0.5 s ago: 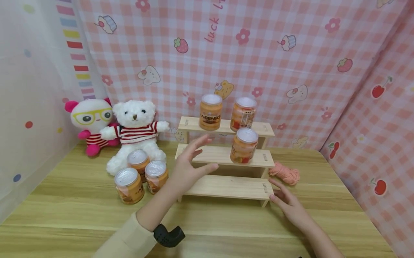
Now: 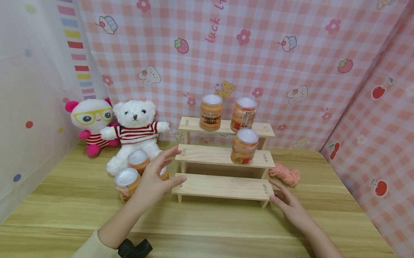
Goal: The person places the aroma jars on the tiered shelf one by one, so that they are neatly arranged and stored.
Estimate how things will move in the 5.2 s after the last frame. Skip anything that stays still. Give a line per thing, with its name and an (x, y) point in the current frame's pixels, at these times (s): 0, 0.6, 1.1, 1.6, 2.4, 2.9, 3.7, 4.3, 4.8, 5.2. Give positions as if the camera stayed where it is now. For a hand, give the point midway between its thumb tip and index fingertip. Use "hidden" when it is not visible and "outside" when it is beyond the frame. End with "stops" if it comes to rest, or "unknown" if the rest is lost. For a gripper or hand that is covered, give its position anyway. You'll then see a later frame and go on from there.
orange aroma jar with silver lid: (127, 184) (127, 184) (127, 184) (127, 184) (130, 186) (124, 185) (134, 171) (163, 162) (186, 154) (199, 148)
left hand: (183, 160) (146, 167) (131, 172) (128, 175) (129, 176) (125, 173) (133, 160) (162, 150) (184, 143) (197, 137)

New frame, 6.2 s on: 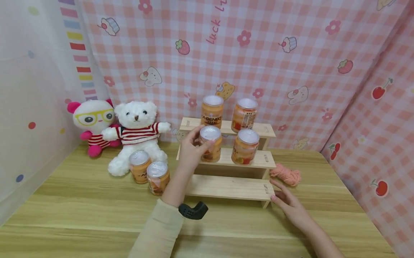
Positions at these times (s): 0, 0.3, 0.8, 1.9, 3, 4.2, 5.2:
orange aroma jar with silver lid: (140, 167) (140, 167) (140, 167) (140, 167) (140, 167) (138, 164) (136, 155)
left hand: (209, 133) (210, 132) (207, 133) (162, 148) (140, 156) (138, 154) (136, 144)

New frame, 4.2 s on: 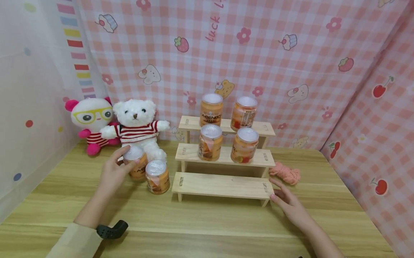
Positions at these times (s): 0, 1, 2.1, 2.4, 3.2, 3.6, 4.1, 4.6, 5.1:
orange aroma jar with silver lid: (136, 163) (134, 154) (182, 170) (196, 172) (235, 177) (245, 178) stops
left hand: (137, 152) (134, 142) (182, 159) (196, 162) (235, 166) (246, 166) stops

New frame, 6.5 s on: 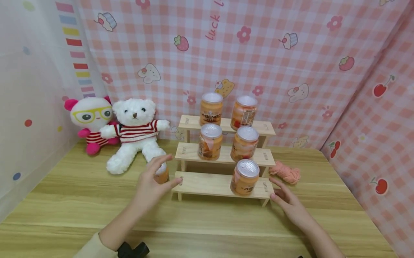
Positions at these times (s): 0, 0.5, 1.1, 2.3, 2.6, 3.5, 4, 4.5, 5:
orange aroma jar with silver lid: (161, 173) (161, 173) (158, 176) (156, 174) (155, 172) (177, 174) (193, 176) (206, 175) (208, 175)
left hand: (178, 166) (158, 164) (158, 166) (157, 165) (157, 164) (179, 165) (195, 166) (207, 166) (210, 166)

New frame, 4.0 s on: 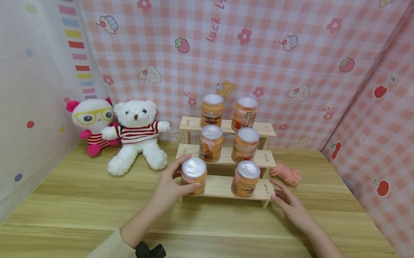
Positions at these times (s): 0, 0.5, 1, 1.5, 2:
orange aroma jar with silver lid: (194, 177) (206, 177) stops
left hand: (195, 167) (208, 167) (211, 167) (210, 166) (201, 160)

